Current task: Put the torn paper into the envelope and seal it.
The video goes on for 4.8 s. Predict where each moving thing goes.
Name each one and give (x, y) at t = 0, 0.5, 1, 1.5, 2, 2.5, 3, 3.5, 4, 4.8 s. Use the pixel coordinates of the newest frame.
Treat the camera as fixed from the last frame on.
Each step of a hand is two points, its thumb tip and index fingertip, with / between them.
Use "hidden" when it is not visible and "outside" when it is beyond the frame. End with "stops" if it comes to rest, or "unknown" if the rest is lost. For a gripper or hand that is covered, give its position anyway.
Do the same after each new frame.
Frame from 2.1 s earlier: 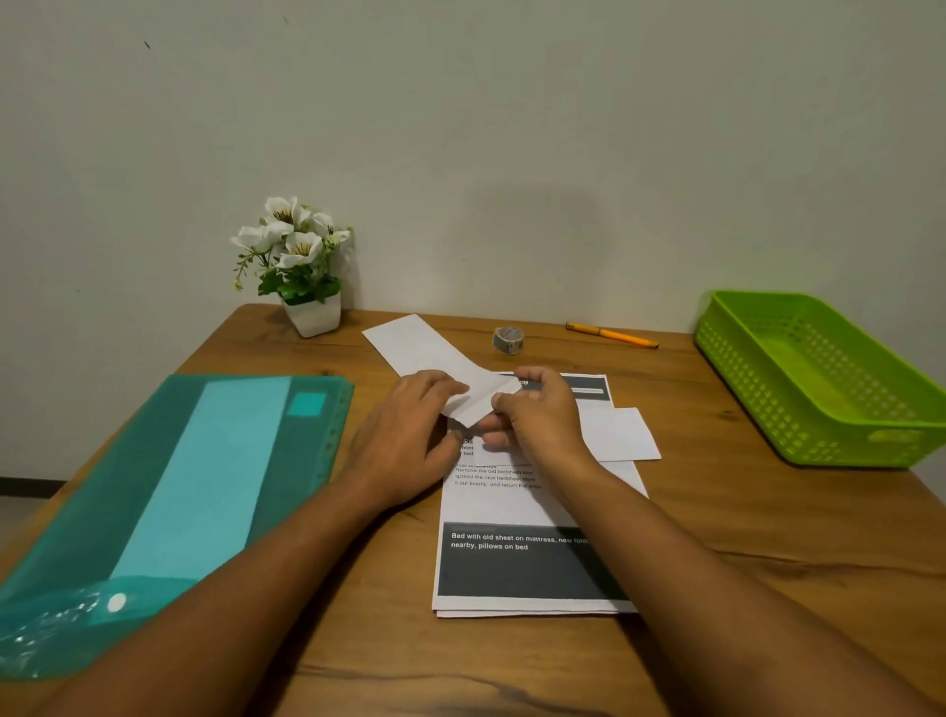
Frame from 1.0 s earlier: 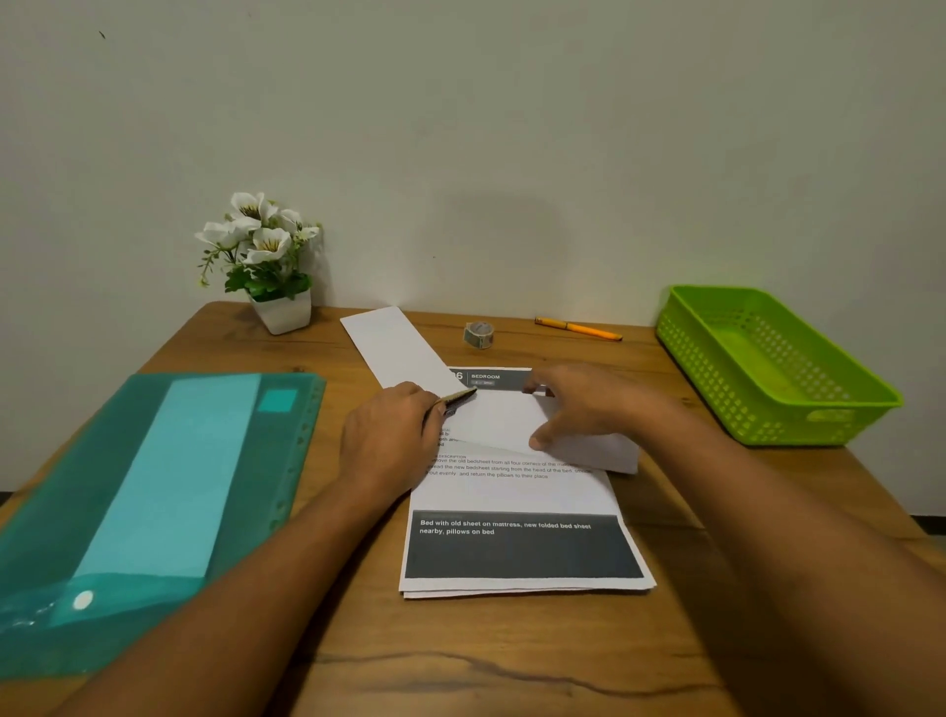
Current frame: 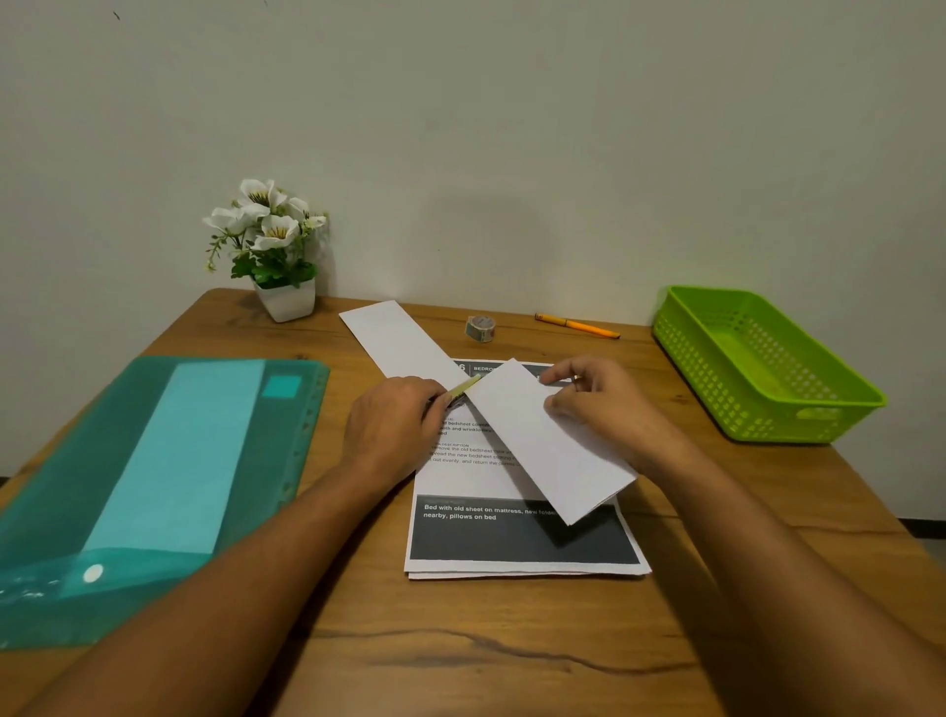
white envelope: (405, 350) (404, 350) (417, 351) (416, 350) (419, 350) (422, 352) (424, 354) (441, 344) (490, 283) (503, 316)
folded white paper: (547, 441) (528, 455) (505, 451) (491, 445) (478, 430) (466, 419) hidden hidden hidden hidden
left hand: (448, 386)/(447, 387) (450, 388)/(449, 388) (455, 393)/(454, 389) (455, 394)/(452, 392) (459, 395)/(456, 392) (458, 398)/(457, 397) (457, 399)/(459, 399) (446, 372)/(447, 372) (489, 216)/(501, 212) (479, 206)/(472, 167)
right hand: (551, 402)/(541, 382) (528, 418)/(523, 401) (500, 415)/(497, 398) (508, 435)/(509, 406) (497, 431)/(502, 398) (481, 413)/(494, 383) (478, 402)/(477, 400) (513, 369)/(506, 368) (546, 170)/(541, 206) (558, 247)/(559, 235)

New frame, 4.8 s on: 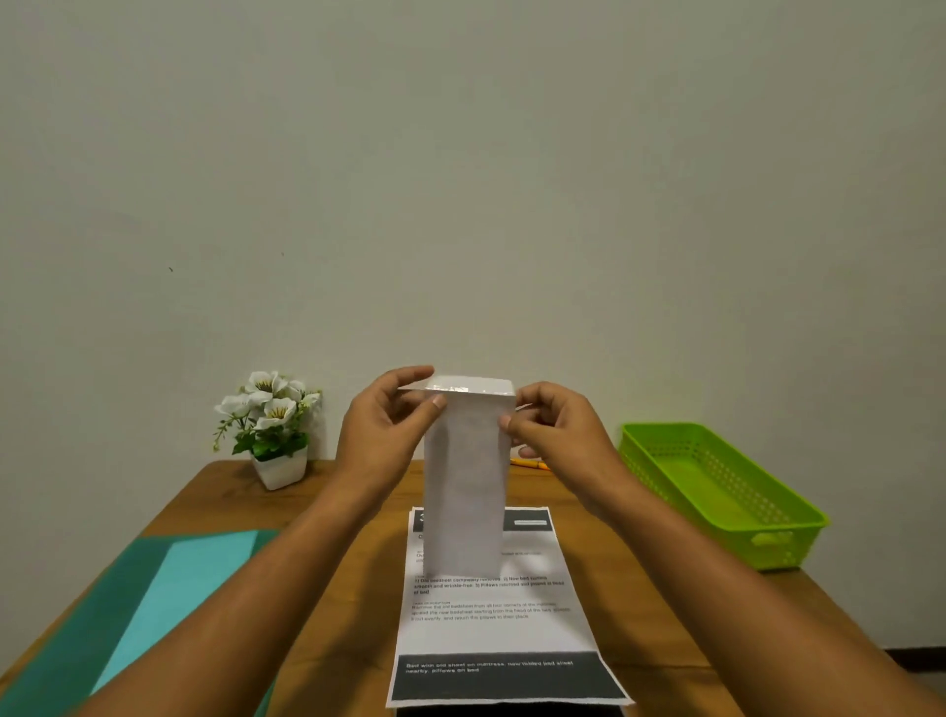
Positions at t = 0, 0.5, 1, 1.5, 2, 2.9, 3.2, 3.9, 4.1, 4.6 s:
white envelope: (466, 478) (466, 483) (470, 487) (496, 498) (505, 553) (528, 586) (525, 583) (523, 579) (512, 581) (518, 576)
left hand: (438, 395)/(432, 366) (455, 394)/(461, 383) (462, 398)/(468, 397) (444, 392)/(437, 400) (407, 502)/(394, 524) (393, 583)/(405, 571) (378, 602)/(393, 585) (379, 603)/(392, 590) stops
right hand: (505, 417)/(504, 408) (485, 393)/(480, 389) (477, 397)/(477, 405) (498, 388)/(492, 385) (470, 479)/(460, 477) (414, 555)/(403, 554) (409, 561)/(397, 564) (419, 563)/(402, 552) (401, 590)/(383, 595) (409, 572)/(401, 576)

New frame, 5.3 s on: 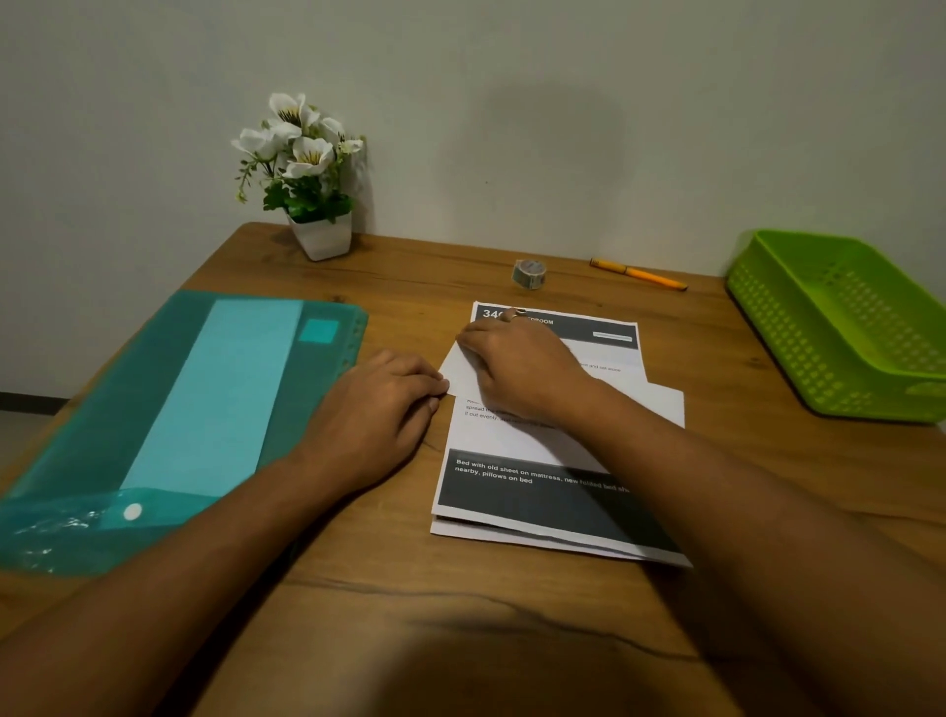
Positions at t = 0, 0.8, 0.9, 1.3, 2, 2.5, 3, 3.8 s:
white envelope: (599, 384) (598, 389) (600, 384) (527, 374) (533, 376) stops
small grey tape roll: (529, 273) (529, 273) (529, 273) (529, 273) (529, 273) (529, 273) (529, 273) (541, 294)
left hand: (438, 395)/(448, 380) (436, 396)/(447, 383) (435, 397)/(447, 384) (435, 400)/(438, 383) (518, 376)/(507, 332) (519, 376)/(506, 328) (527, 312)/(527, 289) (555, 291)/(532, 303)
right hand: (476, 354)/(467, 349) (472, 353)/(458, 332) (473, 350)/(462, 337) (555, 369)/(558, 332) (556, 376)/(568, 344) (562, 375)/(582, 326) (569, 371)/(589, 324) (571, 372)/(591, 325)

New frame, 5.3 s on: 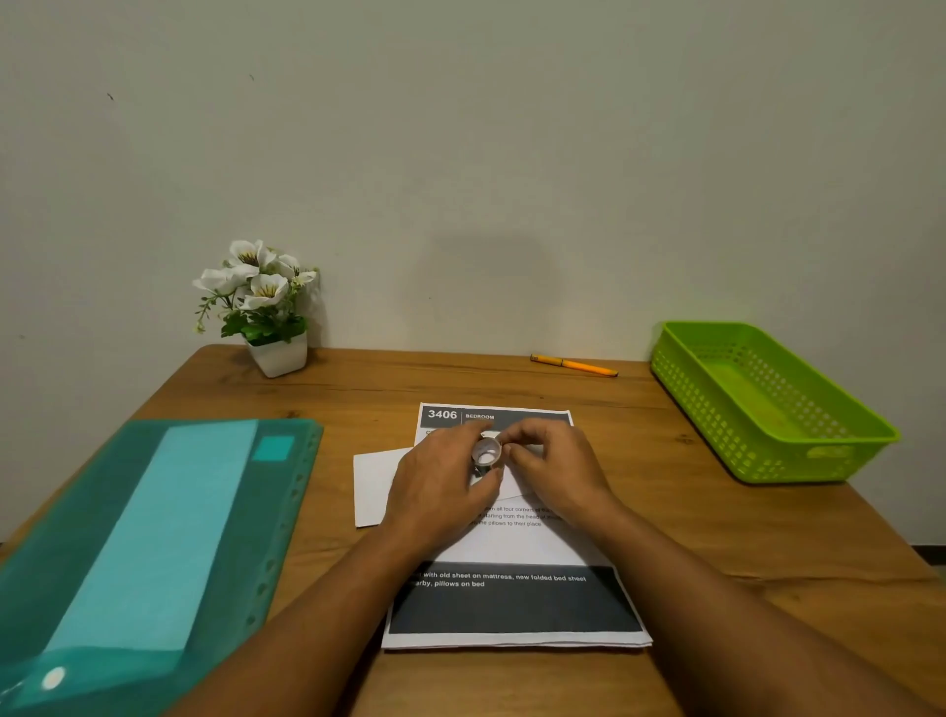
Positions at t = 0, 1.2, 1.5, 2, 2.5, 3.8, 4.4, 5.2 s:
white envelope: (387, 485) (387, 485) (387, 485) (387, 485) (387, 485) (429, 478) stops
small grey tape roll: (486, 452) (487, 457) (484, 456) (485, 411) (477, 363) (468, 367) stops
small pink and orange stamp: hidden (507, 462) (526, 449) (550, 436) (549, 438) (532, 437) stops
left hand: (503, 459)/(491, 418) (518, 462)/(499, 442) (514, 462)/(492, 446) (507, 410)/(487, 404) (485, 370)/(478, 347) (527, 452)/(523, 416) (525, 451)/(529, 427) (527, 450)/(520, 421)
right hand: (507, 446)/(497, 444) (515, 451)/(509, 457) (540, 441)/(533, 447) (553, 429)/(559, 440) (554, 430)/(560, 440) (533, 433)/(543, 434) (535, 435)/(542, 435) (543, 449)/(526, 426)

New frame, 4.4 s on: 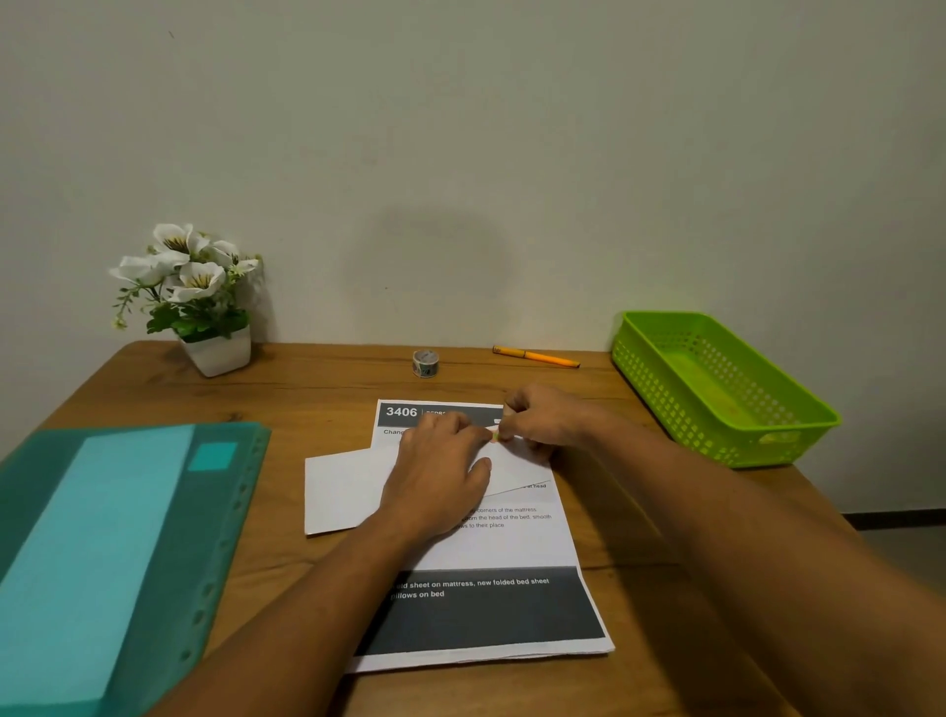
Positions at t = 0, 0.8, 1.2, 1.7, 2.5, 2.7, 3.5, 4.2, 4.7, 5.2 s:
white envelope: (387, 480) (388, 480) (389, 482) (386, 483) (387, 483) (385, 484) (384, 484) (383, 485) (416, 480) (424, 486)
left hand: (488, 449)/(491, 424) (489, 448)/(483, 417) (489, 445)/(483, 416) (488, 447)/(481, 420) (488, 448)/(481, 420) (489, 448)/(482, 419) (489, 448)/(482, 418) (492, 449)/(483, 417) (376, 482)/(358, 426) (327, 486)/(336, 471)
right hand: (497, 431)/(505, 431) (506, 445)/(488, 422) (511, 456)/(489, 433) (498, 455)/(511, 439) (503, 449)/(498, 421) (497, 450)/(512, 427) (507, 457)/(488, 435) (501, 455)/(509, 443) (490, 457)/(505, 437) (489, 462)/(511, 422)

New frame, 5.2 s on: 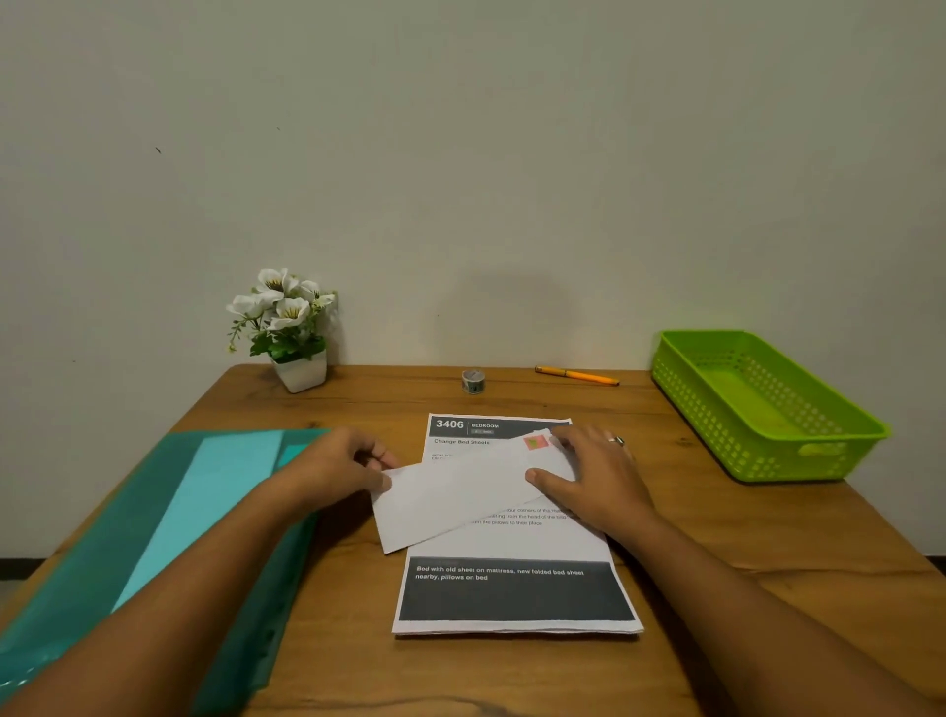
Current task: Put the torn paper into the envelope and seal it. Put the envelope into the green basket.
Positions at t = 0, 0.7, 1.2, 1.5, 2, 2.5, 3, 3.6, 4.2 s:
white envelope: (470, 486) (515, 447) (598, 393) (731, 384) (802, 399) (774, 412) stops
small pink and orange stamp: (537, 441) (598, 423) (695, 412) (836, 422) (875, 430) (831, 428) stops
left hand: (387, 481)/(395, 469) (423, 460)/(421, 452) (503, 369)/(499, 364) (631, 323)/(618, 334) (733, 384)/(724, 375) (636, 407)/(636, 399) (491, 462)/(480, 427) (472, 456)/(465, 416) (477, 452)/(452, 405)
right hand: (528, 466)/(549, 432) (609, 440)/(607, 437) (706, 436)/(704, 442) (853, 451)/(844, 452) (885, 447)/(885, 450) (804, 427)/(821, 453) (552, 440)/(572, 457) (529, 463)/(552, 411) (541, 459)/(559, 410)

